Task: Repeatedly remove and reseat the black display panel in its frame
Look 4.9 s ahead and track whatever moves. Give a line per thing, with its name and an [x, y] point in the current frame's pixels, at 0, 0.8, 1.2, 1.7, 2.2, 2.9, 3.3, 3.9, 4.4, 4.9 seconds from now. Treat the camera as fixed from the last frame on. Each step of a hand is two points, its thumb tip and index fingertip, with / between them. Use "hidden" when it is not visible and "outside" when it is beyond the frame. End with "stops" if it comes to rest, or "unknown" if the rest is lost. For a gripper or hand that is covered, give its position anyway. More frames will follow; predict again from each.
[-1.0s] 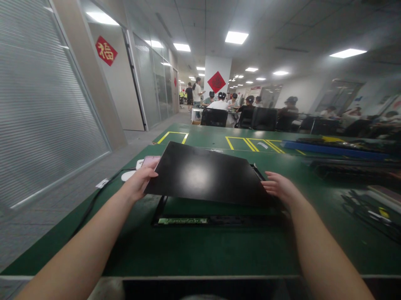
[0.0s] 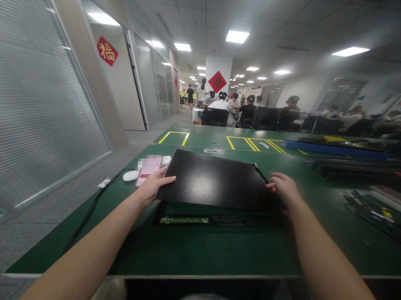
left hand: [178, 179]/[180, 167] [184, 183]/[183, 172] [184, 180]/[181, 173] [184, 183]/[183, 173] [185, 183]/[182, 174] [185, 183]/[182, 176] [184, 183]/[182, 175] [185, 184]/[181, 176] [181, 178]/[182, 173] [179, 183]/[180, 180]
right hand: [270, 180]/[269, 175] [272, 181]/[270, 178] [272, 183]/[270, 180] [271, 183]/[269, 183] stops

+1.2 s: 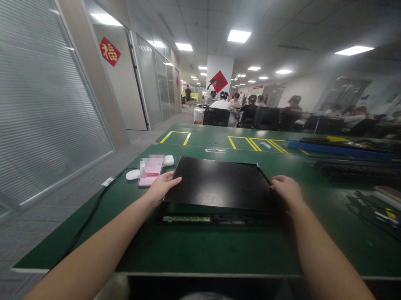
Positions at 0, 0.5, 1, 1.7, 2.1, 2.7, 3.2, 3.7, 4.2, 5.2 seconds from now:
left hand: [186, 180]/[183, 173] [186, 182]/[185, 172] [187, 182]/[184, 173] [187, 182]/[184, 175] [187, 182]/[184, 175] [187, 183]/[183, 175] [183, 177]/[184, 172] [181, 183]/[182, 179] [179, 185]/[179, 180] [179, 187]/[178, 182]

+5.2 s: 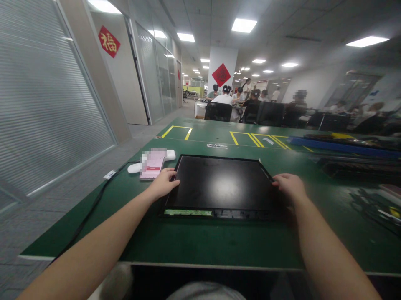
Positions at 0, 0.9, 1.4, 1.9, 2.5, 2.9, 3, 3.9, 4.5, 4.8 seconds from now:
left hand: [180, 181]/[179, 176] [181, 182]/[179, 176] [181, 202]/[189, 183] [179, 207]/[193, 188] [178, 206]/[194, 190] [184, 191]/[187, 181] [181, 185]/[185, 177] [171, 183]/[184, 176] [170, 182]/[182, 182] [171, 182]/[181, 183]
right hand: [275, 179]/[273, 180] [275, 178]/[273, 180] [269, 179]/[264, 175] unknown

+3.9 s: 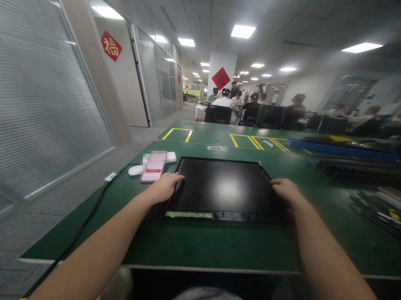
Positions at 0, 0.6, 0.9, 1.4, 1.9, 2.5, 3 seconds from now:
left hand: [172, 185]/[185, 178] [171, 184]/[183, 185] [171, 184]/[182, 185] [170, 185]/[182, 177] [177, 178]/[182, 164] [180, 172]/[178, 163] [181, 176]/[185, 167]

